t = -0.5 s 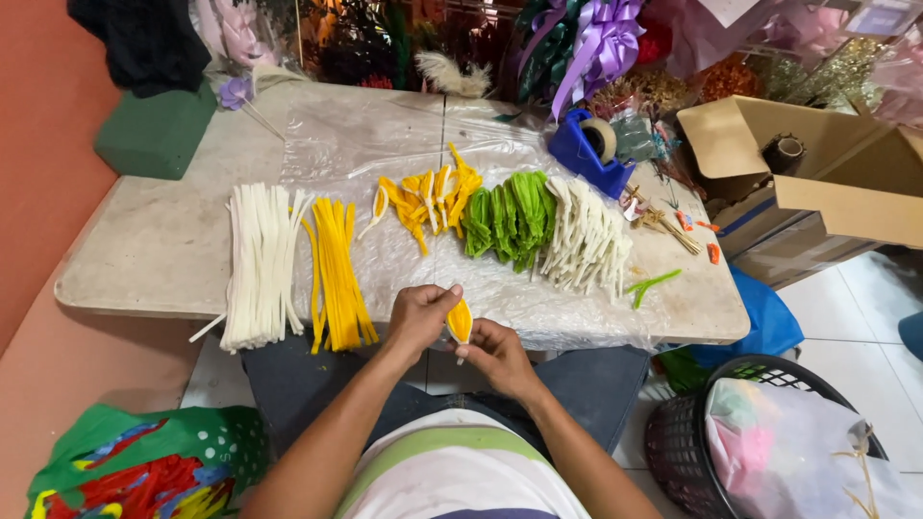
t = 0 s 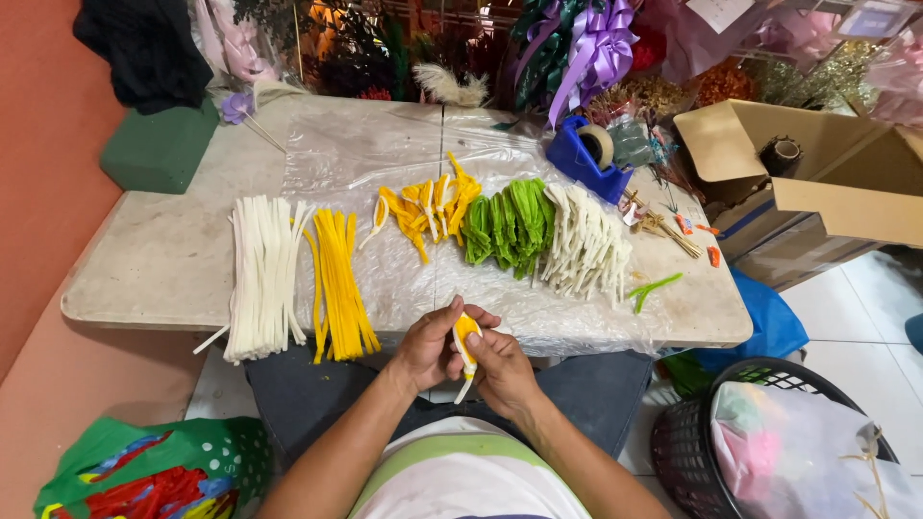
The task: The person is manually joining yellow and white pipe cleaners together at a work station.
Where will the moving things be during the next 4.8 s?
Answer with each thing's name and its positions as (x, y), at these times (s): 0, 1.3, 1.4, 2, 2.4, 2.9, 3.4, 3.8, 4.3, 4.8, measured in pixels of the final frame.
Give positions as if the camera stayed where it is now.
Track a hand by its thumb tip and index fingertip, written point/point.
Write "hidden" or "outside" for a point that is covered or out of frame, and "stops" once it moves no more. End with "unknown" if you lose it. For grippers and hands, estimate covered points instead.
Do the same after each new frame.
yellow and white pipe cleaner petal: (466, 339) (455, 322) (461, 314) (451, 303) (457, 313) (462, 325) (462, 329) (463, 331) (453, 317) (453, 317)
left hand: (461, 297)/(483, 309) (455, 287)/(452, 305) (470, 309)/(462, 302) (464, 321)/(453, 298) (465, 336)/(464, 306) (462, 350)/(466, 322) (461, 352)/(466, 325) (466, 354)/(466, 326) (453, 310)/(453, 324) (436, 285)/(468, 300)
right hand: (465, 331)/(454, 348) (455, 347)/(453, 340) (459, 343)/(458, 332) (444, 353)/(441, 334) (487, 320)/(476, 310) (469, 321)/(474, 318) (473, 321)/(476, 319) (470, 314)/(470, 319) (454, 342)/(452, 344) (455, 338)/(450, 349)

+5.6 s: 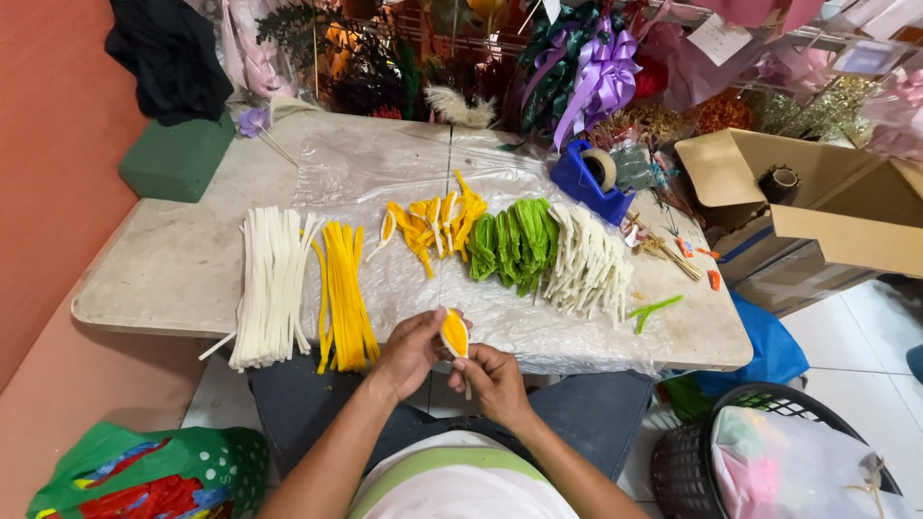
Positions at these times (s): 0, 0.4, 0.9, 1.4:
yellow and white pipe cleaner petal: (454, 336) (445, 327) (445, 324) (417, 302)
left hand: (444, 306)/(459, 318) (462, 339)/(459, 349) (455, 342)/(449, 356) (429, 325)/(430, 321)
right hand: (456, 360)/(448, 360) (449, 366)/(457, 333) (446, 359)/(445, 372) (455, 383)/(453, 381)

